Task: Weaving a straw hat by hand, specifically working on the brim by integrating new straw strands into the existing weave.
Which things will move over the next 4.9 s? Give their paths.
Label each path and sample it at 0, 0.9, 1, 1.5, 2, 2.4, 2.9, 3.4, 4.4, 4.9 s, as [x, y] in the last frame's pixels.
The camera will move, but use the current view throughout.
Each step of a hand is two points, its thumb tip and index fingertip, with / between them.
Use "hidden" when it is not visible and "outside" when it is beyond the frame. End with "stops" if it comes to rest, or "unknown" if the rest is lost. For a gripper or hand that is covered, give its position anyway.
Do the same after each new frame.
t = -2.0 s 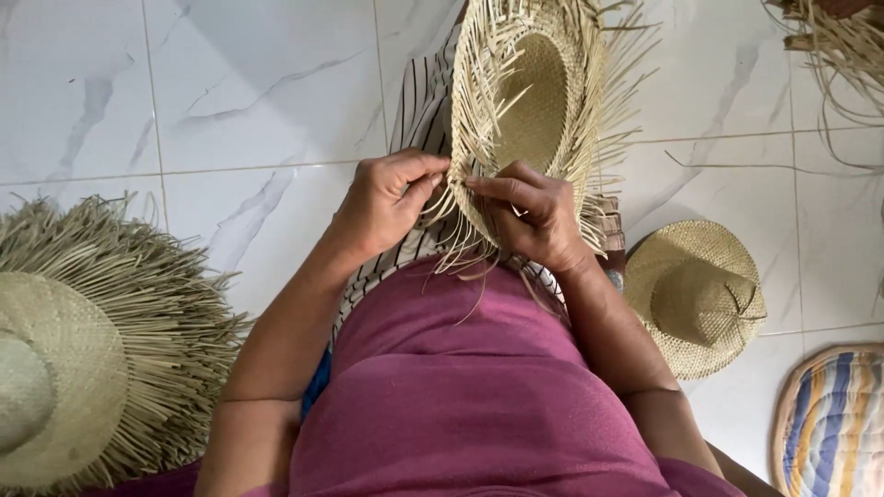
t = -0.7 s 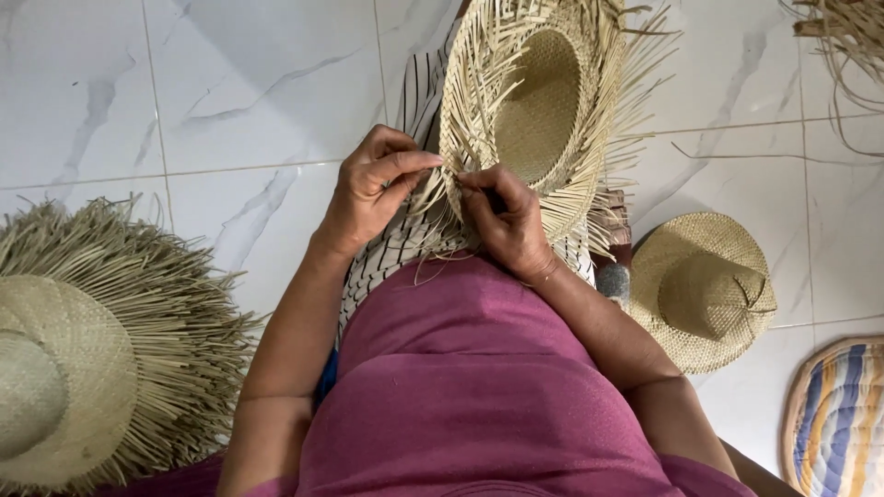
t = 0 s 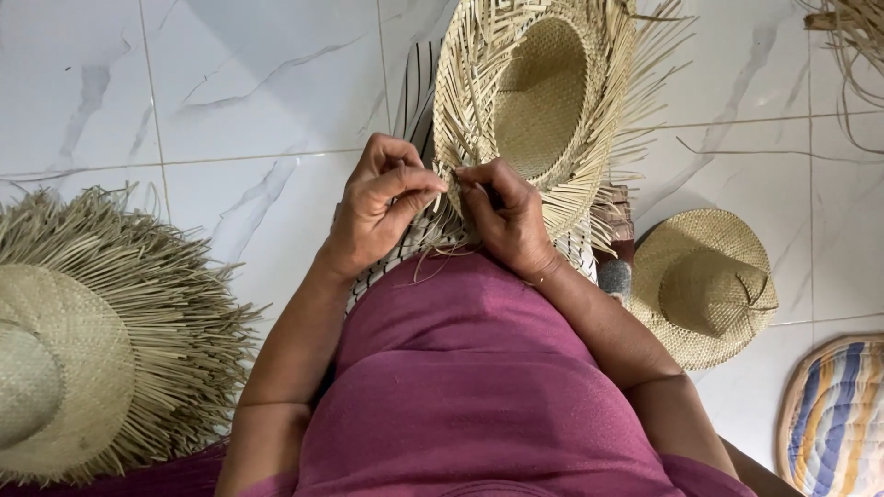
left hand: [434, 188]/[445, 190] [425, 171]/[435, 167] [430, 175]/[437, 169] [436, 191]/[433, 184] [436, 179]/[430, 177] [438, 177]/[431, 174] [439, 172]/[431, 168] [441, 166]/[424, 156] [446, 182]/[440, 185] [441, 175]/[438, 184]
right hand: [466, 190]/[457, 177] [464, 193]/[453, 180] [465, 194]/[454, 181] [467, 192]/[454, 180] [467, 193]/[454, 182] [466, 194]/[456, 185] [465, 195]/[457, 185] [457, 198]/[450, 184] [460, 203]/[442, 184] [489, 213]/[456, 187]

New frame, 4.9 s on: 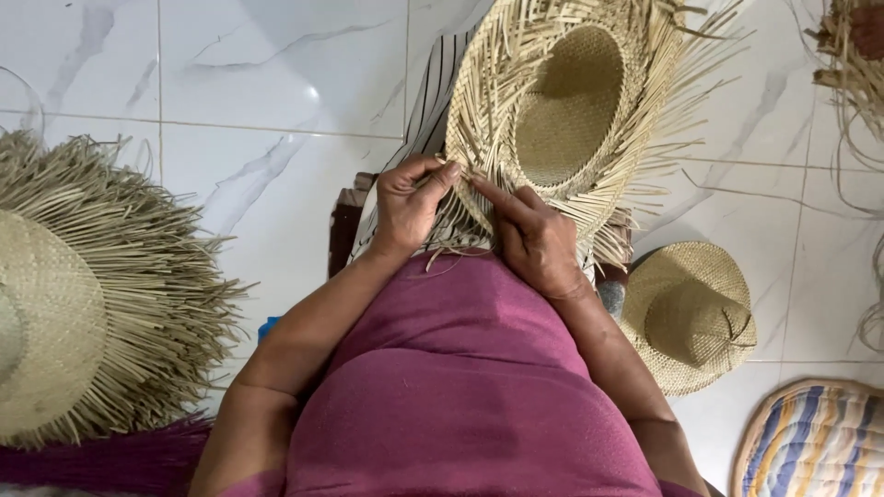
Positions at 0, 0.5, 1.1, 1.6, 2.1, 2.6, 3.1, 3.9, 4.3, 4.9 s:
left hand: [463, 168]/[458, 177] [444, 159]/[443, 149] [440, 151]/[455, 137] [443, 147]/[454, 133] [465, 145]/[464, 142] [457, 160]/[475, 148] [456, 174]/[464, 106] [479, 179]/[490, 173] [466, 173]/[463, 168] [471, 162]/[460, 159]
right hand: [505, 214]/[476, 183] [551, 213]/[548, 183] [562, 205]/[552, 175] [506, 192]/[487, 164] [499, 195]/[478, 168] [507, 196]/[485, 175] [502, 194]/[491, 177] [505, 195]/[495, 175] [499, 197]/[491, 179] [498, 196]/[488, 179]

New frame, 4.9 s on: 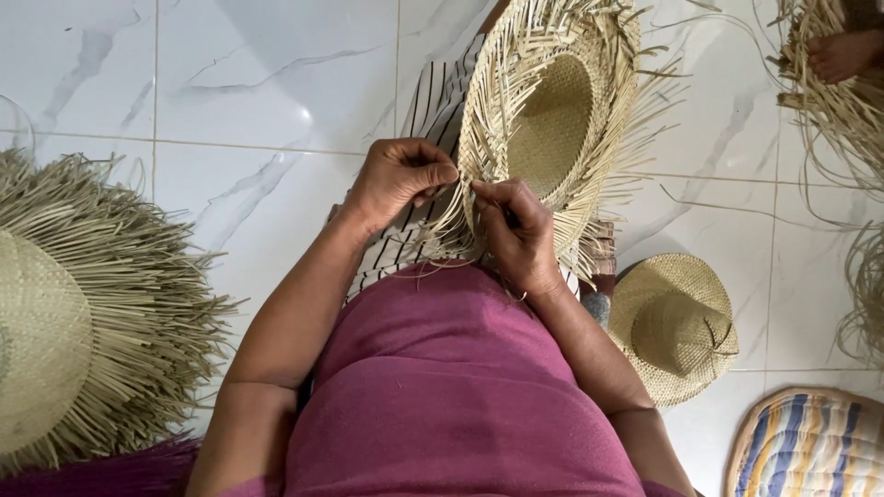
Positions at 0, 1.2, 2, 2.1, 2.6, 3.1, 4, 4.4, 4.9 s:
left hand: [456, 173]/[446, 170] [447, 171]/[439, 136] [453, 182]/[448, 152] [455, 186]/[452, 158] [436, 169]/[434, 157] [445, 162]/[443, 153] [449, 159]/[435, 145] [425, 137]/[417, 149] [463, 163]/[455, 159]
right hand: [482, 205]/[472, 188] [486, 204]/[472, 179] [474, 183]/[469, 171] [469, 186]/[466, 176] [477, 184]/[475, 171] [472, 187]/[470, 175] [469, 191]/[462, 175] [481, 191]/[465, 164] [470, 197]/[457, 174]

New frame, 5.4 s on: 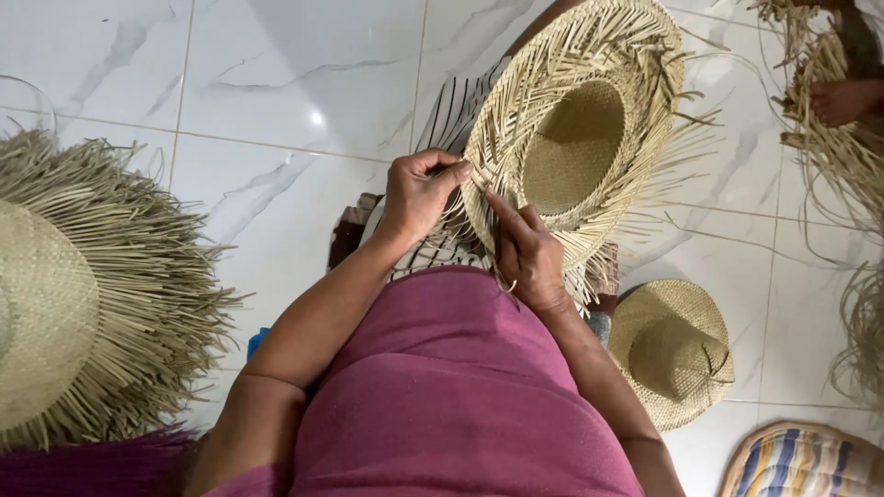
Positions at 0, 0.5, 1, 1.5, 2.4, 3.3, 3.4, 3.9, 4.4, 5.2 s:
left hand: [472, 168]/[467, 172] [442, 148]/[448, 146] [469, 162]/[463, 179] [470, 164]/[463, 188] [460, 174]/[464, 168] [465, 187]/[481, 177] [466, 187]/[481, 174] [477, 194]/[488, 180] [470, 178]/[492, 173] [479, 182]/[475, 185]
right hand: [508, 229]/[489, 194] [515, 234]/[498, 202] [509, 238]/[489, 207] [511, 238]/[493, 204] [496, 217]/[481, 193] [510, 218]/[493, 198] [511, 216]/[492, 196] [505, 214]/[498, 203] [509, 208]/[506, 197] [500, 208]/[496, 197]

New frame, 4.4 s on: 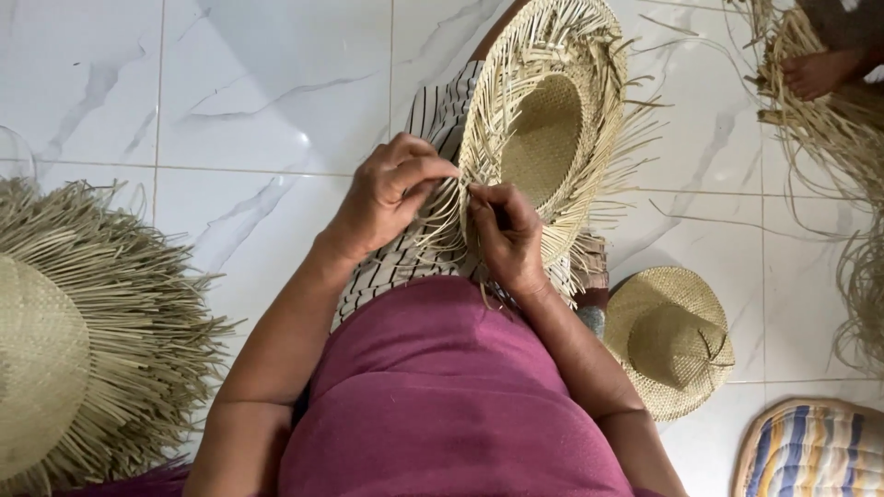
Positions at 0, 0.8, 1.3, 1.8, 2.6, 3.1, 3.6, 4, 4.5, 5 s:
unfinished straw hat with loose brim strands: [541, 139] [538, 136] [543, 138] [541, 137] [540, 135] [541, 136] [537, 130] [538, 121] [575, 127] [567, 134]
left hand: [434, 177]/[454, 170] [443, 179]/[440, 183] [445, 172]/[444, 176] [445, 167]/[442, 169] [450, 168]/[428, 149] [451, 186]/[424, 229] [444, 170]/[439, 182] [443, 164]/[439, 173] [464, 120]/[468, 121] [395, 173]/[390, 178]
right hand: [477, 203]/[472, 192] [467, 204]/[462, 193] [467, 203]/[463, 190] [465, 200]/[462, 187] [464, 207]/[455, 186] [465, 210]/[454, 189] [478, 220]/[457, 189] [582, 227]/[589, 185] [527, 177]/[531, 189] [498, 191]/[506, 193]

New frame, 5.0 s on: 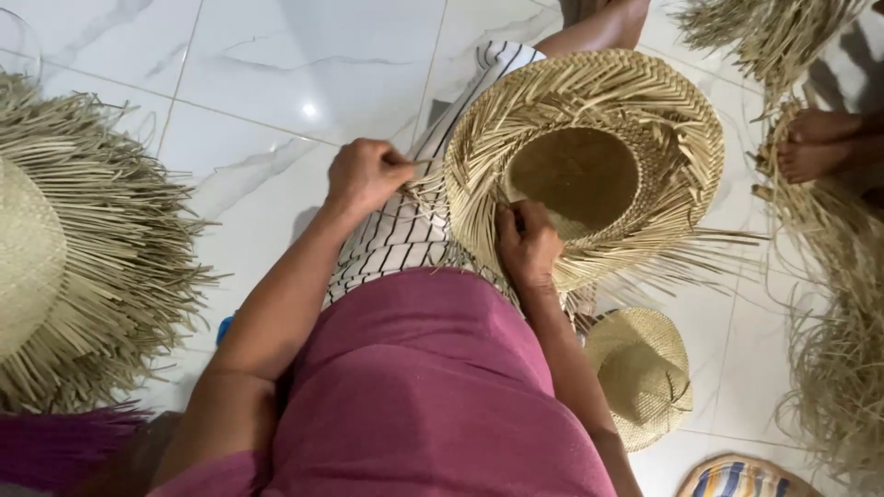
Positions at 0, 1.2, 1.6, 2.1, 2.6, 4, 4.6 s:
unfinished straw hat with loose brim strands: [580, 173] [566, 162] [575, 162] [580, 166] [577, 161] stops
left hand: [410, 170]/[402, 173] [415, 157]/[405, 175] [341, 209]/[337, 221] [424, 158]/[422, 158] [432, 162]/[419, 175] [411, 166]/[402, 176] [416, 159]/[417, 161]

